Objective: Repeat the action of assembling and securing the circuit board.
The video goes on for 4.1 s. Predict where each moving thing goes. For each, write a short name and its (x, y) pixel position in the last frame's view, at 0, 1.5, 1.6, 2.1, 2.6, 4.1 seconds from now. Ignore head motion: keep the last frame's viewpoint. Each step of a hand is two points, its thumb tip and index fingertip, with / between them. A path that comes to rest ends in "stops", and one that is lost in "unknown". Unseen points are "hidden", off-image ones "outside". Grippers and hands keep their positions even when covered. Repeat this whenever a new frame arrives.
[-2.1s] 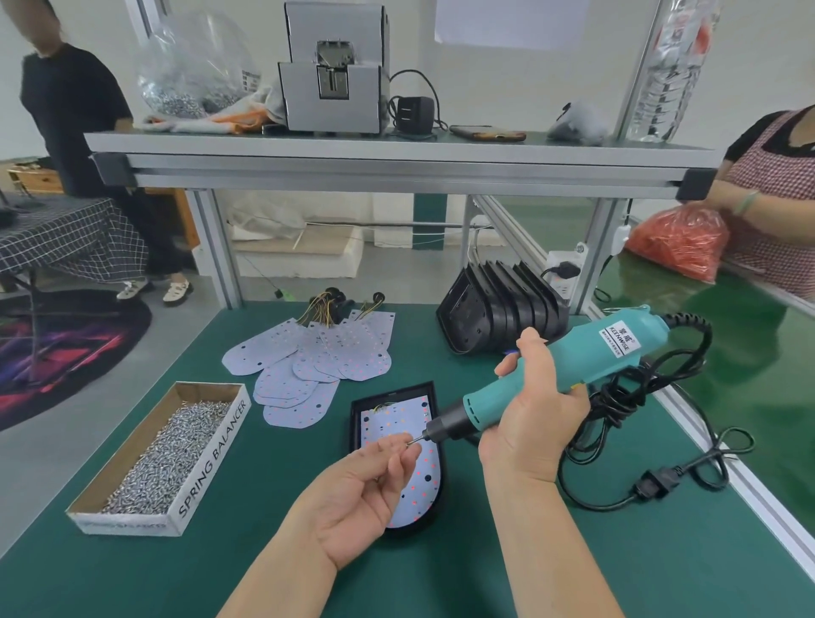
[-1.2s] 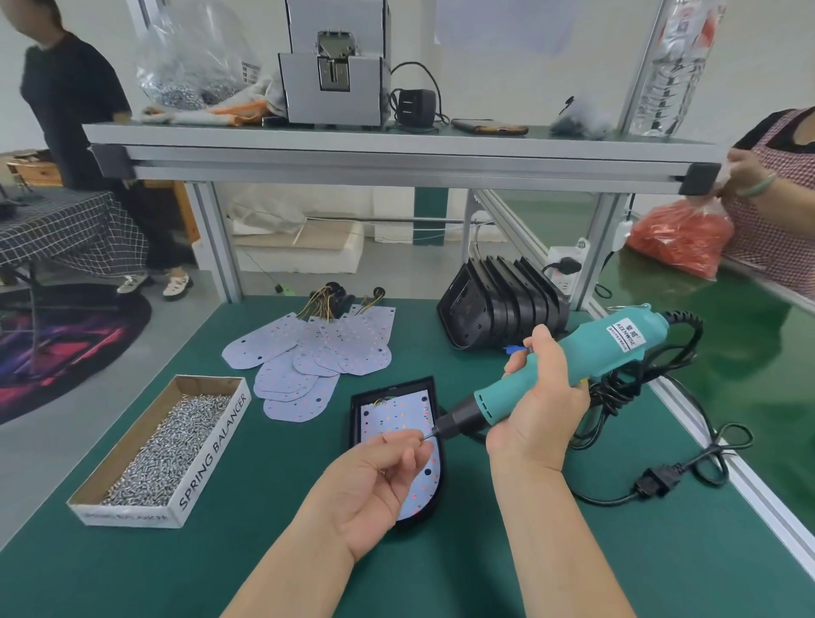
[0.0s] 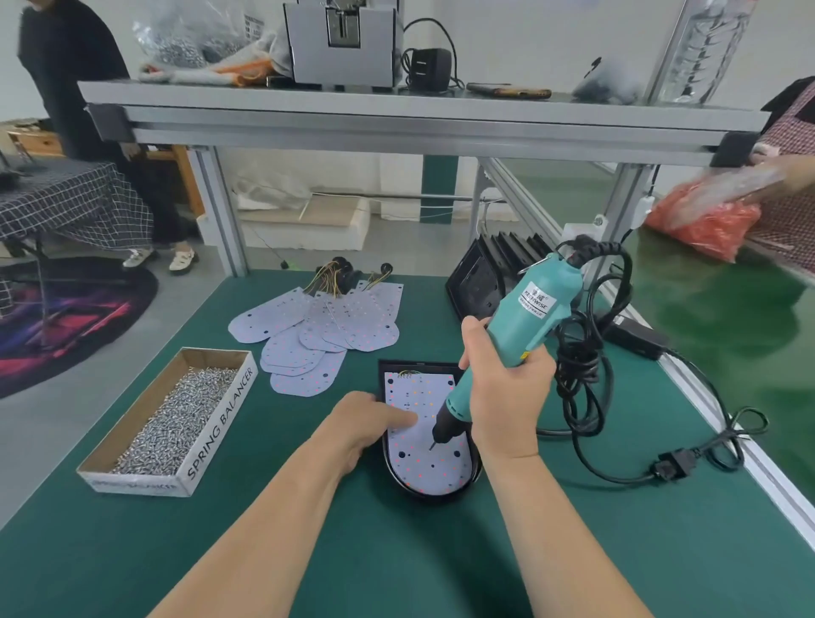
teal electric screwdriver: (512, 338) (498, 355) (506, 352) (552, 339) (562, 319) (554, 318)
small silver screw: hidden hidden hidden hidden (394, 395) (418, 396)
left hand: (412, 419)/(403, 417) (416, 421)/(411, 412) (414, 418)/(411, 412) (354, 421)/(363, 404) (392, 393)/(400, 411) (416, 404)/(426, 402)
right hand: (469, 318)/(476, 347) (460, 336)/(472, 367) (466, 332)/(476, 362) (512, 310)/(511, 333) (521, 283)/(522, 299) (522, 283)/(526, 305)

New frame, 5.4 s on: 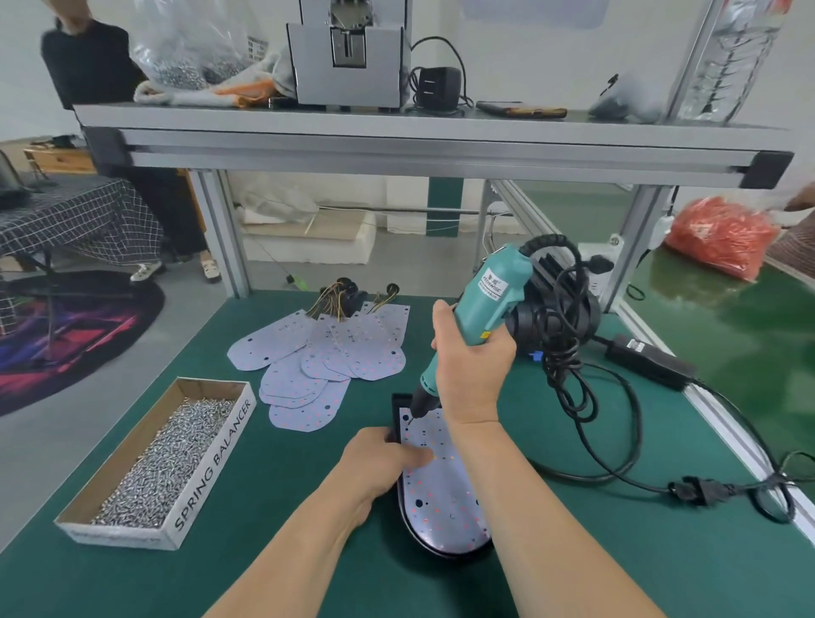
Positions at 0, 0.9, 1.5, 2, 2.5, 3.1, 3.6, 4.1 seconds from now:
teal electric screwdriver: (474, 321) (462, 325) (718, 405) (694, 456) (696, 457) (703, 469) stops
black base with circuit board fitted: (441, 478) (440, 478) (441, 471) (439, 469) (439, 469) (492, 481) (641, 422) hidden
left hand: (428, 457)/(427, 449) (433, 459)/(429, 449) (424, 459)/(421, 451) (426, 451)/(422, 451) (424, 451)/(421, 452) (472, 455)/(476, 468) (445, 430)/(459, 473) unknown
right hand: (442, 303)/(447, 330) (428, 310)/(439, 341) (689, 357)/(707, 375) (655, 449)/(725, 440) (626, 435)/(631, 428) (513, 501)/(525, 497) (674, 463)/(680, 440) unknown

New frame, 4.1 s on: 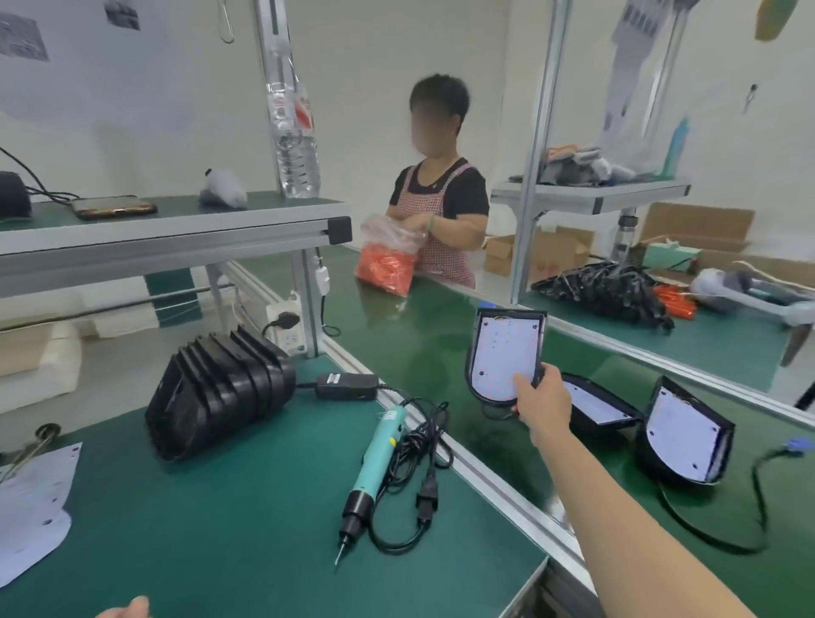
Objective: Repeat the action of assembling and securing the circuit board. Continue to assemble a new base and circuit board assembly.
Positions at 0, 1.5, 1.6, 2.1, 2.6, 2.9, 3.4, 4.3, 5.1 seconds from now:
black plastic base: (178, 408) (178, 408) (178, 408) (178, 408) (178, 408) (178, 408) (178, 408) (150, 408) (55, 568)

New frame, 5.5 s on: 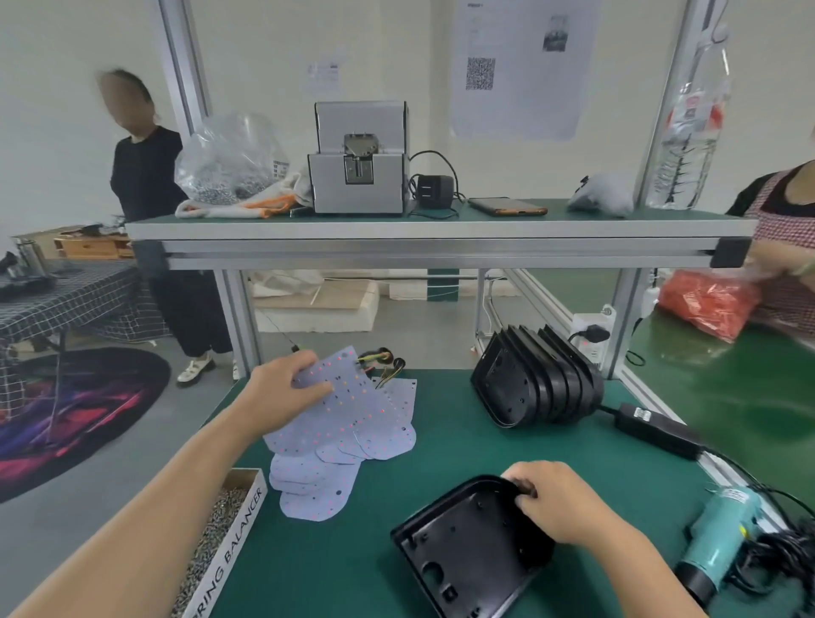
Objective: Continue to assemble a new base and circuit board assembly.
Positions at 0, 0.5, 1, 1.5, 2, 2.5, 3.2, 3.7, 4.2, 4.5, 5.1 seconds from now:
black plastic base: (474, 548) outside outside outside outside outside outside outside outside (556, 523) (518, 578)
white LED circuit board with cable: (318, 405) (451, 516) (506, 511) (474, 353) (402, 505) (416, 524) (422, 504) (443, 461) (413, 462) (438, 492) (447, 543)
left hand: (332, 382)/(303, 385) (450, 482)/(442, 476) (487, 468)/(506, 466) (456, 341)/(487, 338) (380, 478)/(403, 472) (394, 495)/(416, 502) (400, 487)/(419, 486) (422, 448)/(451, 448) (393, 451)/(412, 446) (408, 467)/(431, 459) (436, 493)/(458, 498)
right hand: (526, 497)/(502, 495) (475, 453)/(460, 449) (565, 384)/(541, 396) (453, 473)/(441, 463) (584, 421)/(564, 420) (549, 437)/(527, 436) (553, 459)/(529, 460) (504, 484)/(475, 453) (498, 528)/(485, 512) (538, 455)/(535, 444) (473, 518)/(460, 457)

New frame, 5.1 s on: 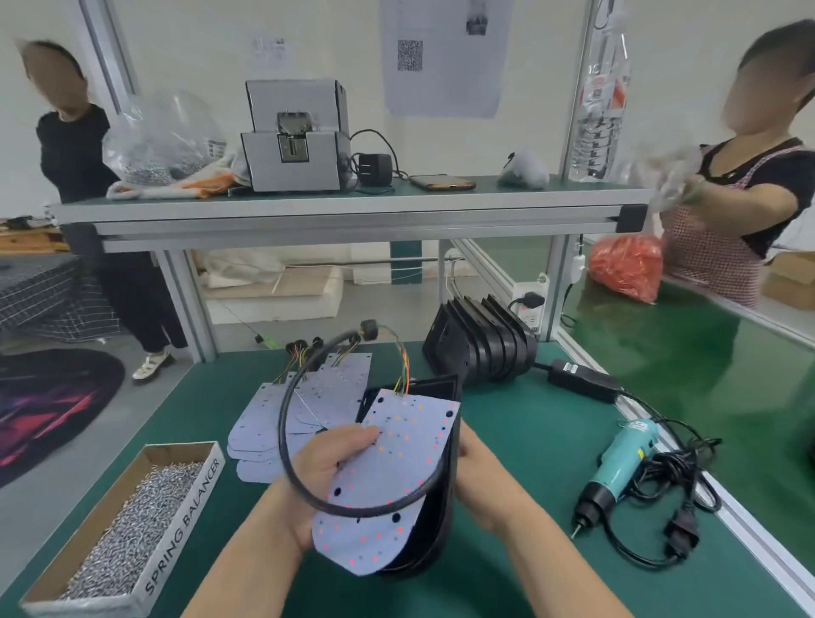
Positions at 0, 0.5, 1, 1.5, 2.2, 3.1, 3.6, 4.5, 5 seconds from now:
black plastic base: (420, 478) (397, 485) (353, 447) (390, 465) (411, 477) (402, 461) (399, 453) (407, 448) (409, 453)
white LED circuit board with cable: (385, 479) (390, 466) (349, 443) (352, 498) (370, 504) (364, 495) (366, 497) (371, 483) (377, 484)
left hand: (373, 438)/(396, 443) (369, 430)/(392, 436) (323, 419)/(337, 405) (334, 468)/(352, 456) (354, 472)/(380, 469) (347, 464)/(381, 446) (352, 468)/(352, 476) (370, 451)/(366, 455) (375, 452)/(380, 461)
right hand: (409, 458)/(398, 408) (444, 436)/(437, 431) (520, 439)/(503, 430) (419, 366)/(413, 367) (388, 333)/(379, 335) (409, 405)/(414, 404) (418, 404)/(417, 368) (424, 413)/(432, 403) (429, 417)/(414, 403)

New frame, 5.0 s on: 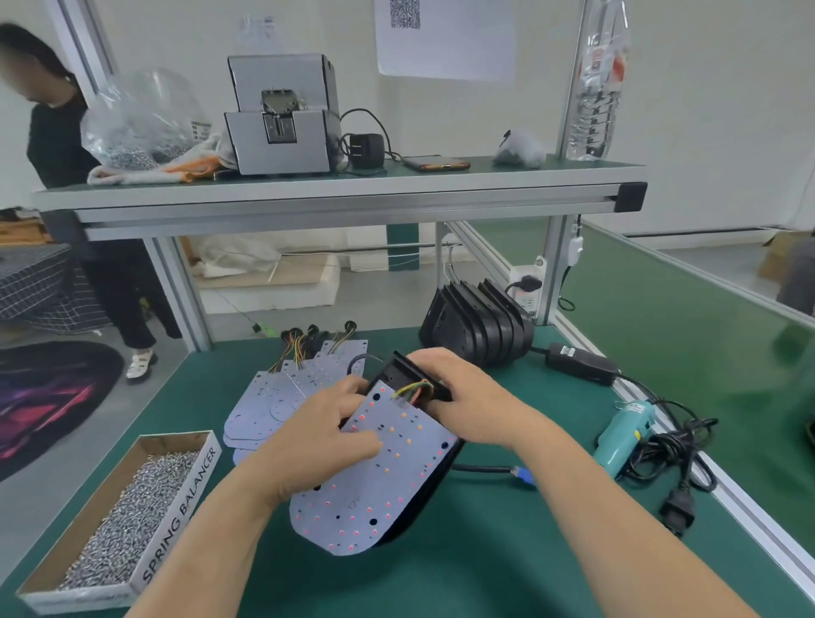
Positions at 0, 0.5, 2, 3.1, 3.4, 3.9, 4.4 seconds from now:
black plastic base: (401, 440) (402, 442) (393, 463) (384, 479) (398, 480) (407, 498) (405, 495)
white LED circuit board with cable: (372, 470) (364, 475) (389, 463) (384, 479) (397, 480) (404, 496) (404, 494)
left hand: (368, 439)/(374, 447) (360, 436)/(378, 410) (348, 395)/(374, 386) (386, 424)/(366, 393) (390, 424)/(377, 397) (395, 416)/(392, 404) (394, 422)/(388, 403)
right hand: (424, 402)/(409, 389) (447, 344)/(454, 399) (405, 385)/(418, 395) (440, 403)/(427, 384) (437, 409)/(433, 406) (441, 415)/(430, 419) (436, 417)/(429, 419)

